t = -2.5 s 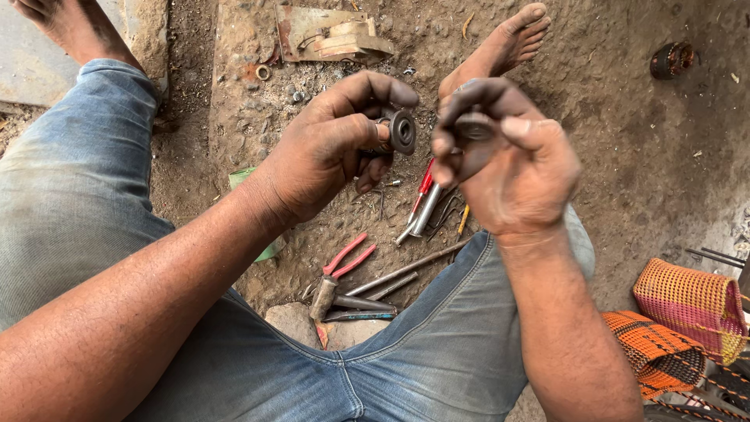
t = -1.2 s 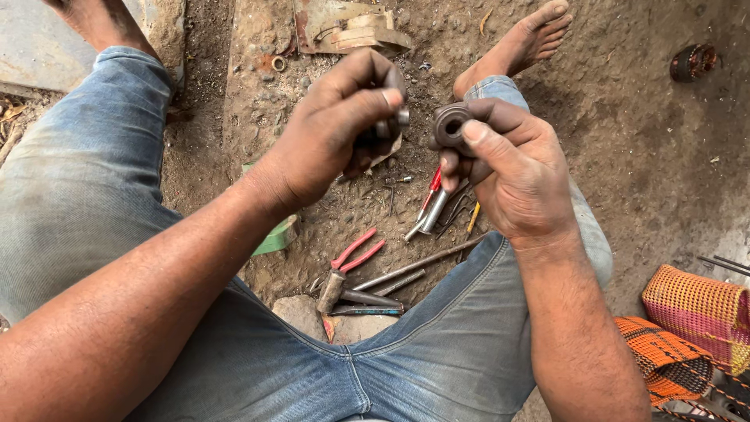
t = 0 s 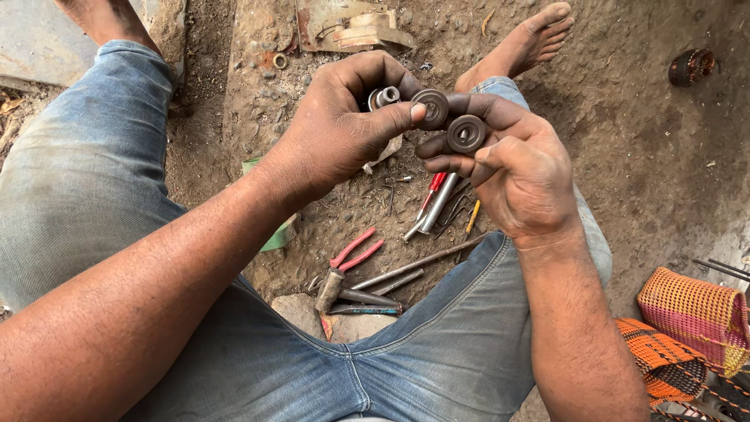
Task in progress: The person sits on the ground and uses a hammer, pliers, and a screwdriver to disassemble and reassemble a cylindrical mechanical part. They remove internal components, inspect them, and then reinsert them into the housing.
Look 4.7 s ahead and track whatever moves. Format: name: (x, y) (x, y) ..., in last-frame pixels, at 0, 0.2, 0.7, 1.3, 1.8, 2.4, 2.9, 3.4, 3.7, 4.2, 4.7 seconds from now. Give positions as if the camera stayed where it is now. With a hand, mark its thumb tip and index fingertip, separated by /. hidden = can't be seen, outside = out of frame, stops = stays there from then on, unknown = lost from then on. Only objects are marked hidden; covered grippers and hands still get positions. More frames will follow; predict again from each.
round metal disc with pin: (466, 134) (470, 127) (460, 114) (455, 115) (463, 118) (459, 111) (443, 111) (444, 113) (461, 115) (451, 116) (446, 116)
metal gear shaft with bearing: (384, 100) (386, 103) (388, 100) (395, 102) (394, 112) (395, 112) (392, 112) (391, 114) (387, 108) (377, 107) (386, 113)
left hand: (423, 114)/(415, 104) (423, 113)/(416, 107) (421, 113)/(417, 106) (424, 122)/(428, 105) (425, 127)/(434, 105) (435, 133)/(441, 99) (434, 138)/(438, 100) (434, 134)/(442, 97) (429, 120)/(442, 107) (427, 110)/(429, 105) (433, 131)/(441, 105)
right hand: (485, 144)/(447, 103) (477, 130)/(454, 100) (474, 134)/(451, 92) (463, 136)/(450, 94) (480, 131)/(463, 95) (477, 127)/(465, 96) (450, 140)/(453, 94) (441, 141)/(452, 97) (465, 133)/(459, 99) (448, 142)/(451, 104) (445, 143)/(453, 109)

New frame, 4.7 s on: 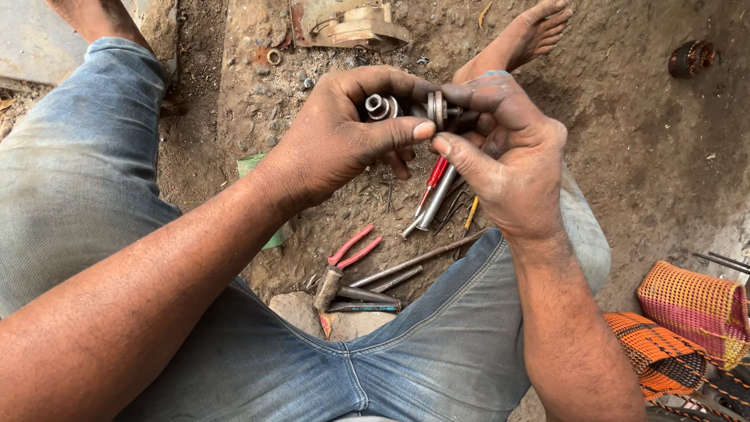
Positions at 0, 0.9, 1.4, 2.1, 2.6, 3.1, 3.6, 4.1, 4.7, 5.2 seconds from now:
round metal disc with hub: (431, 110) (435, 104) (438, 99) (435, 104) (427, 85) (441, 102) (433, 103) (433, 103) (465, 94) (452, 99)
round metal disc with pin: (441, 110) (446, 103) (460, 100) (452, 101) (456, 100) (457, 99) (442, 103) (442, 102) (474, 87) (461, 96)
metal gear shaft with bearing: (380, 108) (390, 108) (387, 103) (377, 106) (367, 99) (383, 112) (376, 113) (378, 111) (398, 106) (424, 117)
left hand: (427, 126)/(435, 99) (436, 127)/(433, 85) (431, 115)/(444, 84) (435, 120)/(432, 93) (424, 99)/(413, 94) (434, 118)/(429, 113) (429, 120)/(434, 89) (432, 114)/(429, 104) (416, 126)/(424, 96) (439, 149)/(424, 106)
right hand: (440, 138)/(447, 103) (457, 122)/(452, 95) (482, 111)/(468, 81) (465, 118)/(453, 85) (476, 115)/(464, 82) (464, 119)/(465, 82) (442, 131)/(447, 94) (451, 120)/(451, 97) (474, 107)/(471, 85) (461, 120)/(472, 89)

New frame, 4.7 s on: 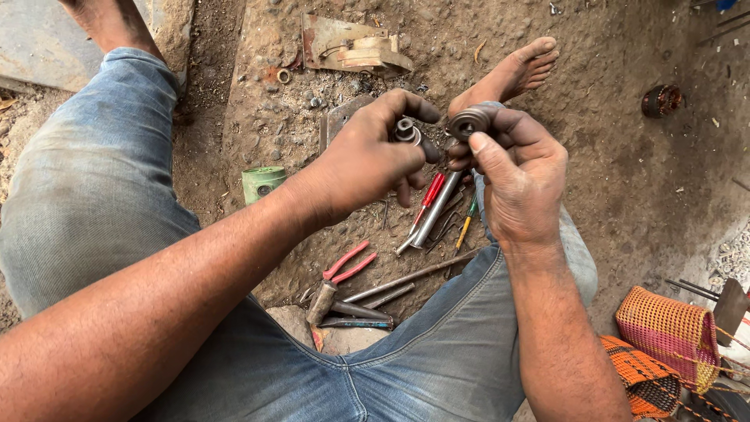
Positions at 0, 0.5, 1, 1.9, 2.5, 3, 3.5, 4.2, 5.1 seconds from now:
round metal disc with hub: (468, 124) (456, 128) (457, 136) (453, 140) (450, 127) (443, 124) (443, 125) (443, 126) (444, 134)
round metal disc with pin: (476, 118) (464, 125) (465, 134) (460, 140) (454, 126) (448, 123) (448, 124) (448, 125) (448, 133)
metal gear shaft with bearing: (405, 131) (430, 143) (429, 140) (429, 142) (430, 129) (427, 125) (425, 126) (422, 129) (424, 135)
left hand: (422, 151)/(430, 124) (443, 172)/(431, 133) (447, 170)/(433, 133) (445, 170)/(446, 131) (442, 153)/(446, 125) (442, 136)/(442, 125) (445, 121)/(449, 124) (453, 141)/(440, 141) (452, 150)/(442, 143)
right hand: (476, 137)/(474, 117) (463, 147)/(474, 120) (486, 139)/(477, 125) (470, 146)/(474, 137) (468, 118)/(467, 116) (463, 122)/(459, 116) (463, 126)/(458, 111) (464, 133)/(457, 119) (462, 136)/(458, 124)

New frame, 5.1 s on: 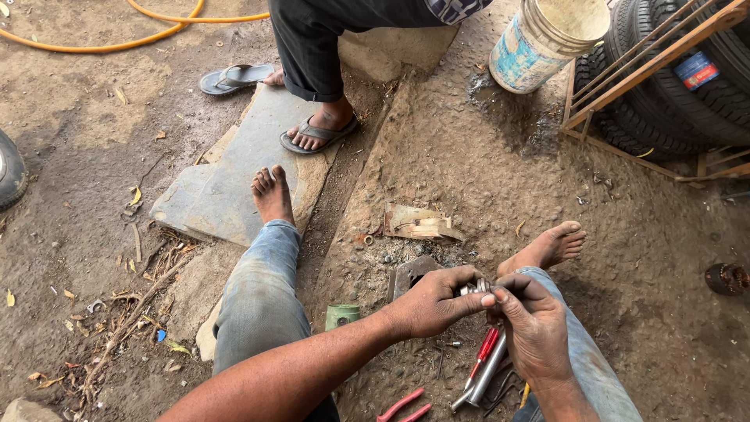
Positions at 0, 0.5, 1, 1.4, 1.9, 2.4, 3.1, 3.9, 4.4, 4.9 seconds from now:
round metal disc with hub: (487, 291) (484, 281) (472, 285) (486, 282) (481, 285) (483, 289) (480, 291) (488, 257) (482, 271) (478, 272)
round metal disc with pin: (492, 291) (488, 282) (477, 285) (490, 283) (486, 286) (488, 289) (485, 291) (493, 253) (482, 267) (474, 268)
metal gear shaft with bearing: (471, 290) hidden hidden hidden hidden hidden hidden (485, 292) (483, 294) (493, 285)
left hand: (491, 301)/(486, 297) (478, 275)/(470, 282) (466, 267)/(459, 282) (479, 266)/(471, 275) (478, 266)/(471, 280) (477, 263)/(470, 281) (476, 268)/(469, 285) (485, 262)/(496, 245) (476, 258)/(478, 270) (469, 265)/(469, 267)
right hand: (503, 294)/(499, 284) (486, 299)/(490, 283) (477, 303)/(482, 285) (502, 288)/(500, 278) (502, 294)/(500, 285) (499, 295)/(497, 283) (499, 301)/(499, 286) (469, 297)/(490, 253) (475, 317)/(489, 267) (505, 296)/(494, 272)

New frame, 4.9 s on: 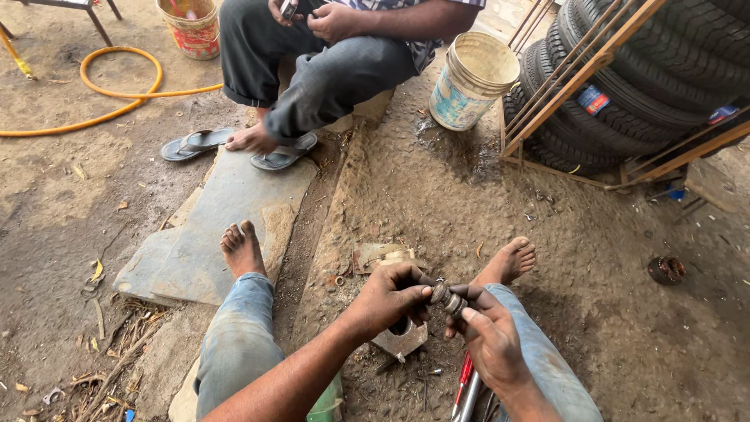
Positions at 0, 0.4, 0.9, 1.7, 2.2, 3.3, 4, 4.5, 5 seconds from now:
left hand: (428, 288)/(429, 290) (430, 285)/(424, 301) (435, 281)/(427, 284) (429, 290)/(427, 296) (432, 286)/(426, 304) (429, 286)/(425, 296) (427, 289)/(427, 284) (429, 288)/(418, 303) (431, 291)/(432, 286)
right hand: (464, 312)/(453, 292) (448, 313)/(445, 295) (456, 311)/(450, 291) (458, 310)/(452, 291) (448, 321)/(446, 298) (451, 320)/(450, 290) (457, 313)/(453, 289) (452, 318)/(449, 293) (453, 310)/(451, 288)

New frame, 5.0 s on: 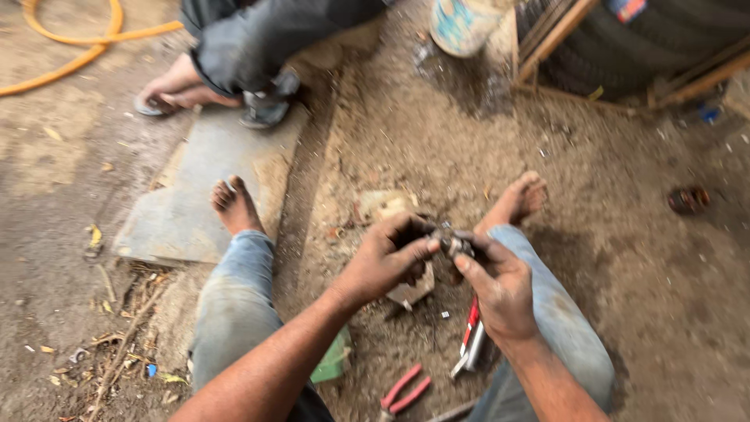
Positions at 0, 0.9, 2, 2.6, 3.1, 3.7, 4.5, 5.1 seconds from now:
round metal disc with hub: (442, 239) hidden (432, 248) (426, 245) (420, 237) (430, 244) stops
round metal disc with pin: (438, 238) hidden (429, 246) (423, 242) (417, 235) (427, 243) stops
metal gear shaft with bearing: (458, 246) (449, 255) (446, 264) (446, 260) (447, 260) (448, 258) (452, 251) (450, 252)
left hand: (433, 243)/(434, 237) (453, 276)/(453, 237) (432, 265)/(431, 239) (424, 254)/(421, 232) (410, 240)/(414, 227) (426, 256)/(425, 235) (415, 240)/(419, 231) (416, 242)/(420, 232)
right hand: (459, 261)/(456, 238) (464, 262)/(444, 233) (444, 276)/(437, 252) (445, 274)/(444, 248) (452, 276)/(452, 249) (449, 272)/(448, 249) (453, 266)/(457, 241) (461, 261)/(454, 244)

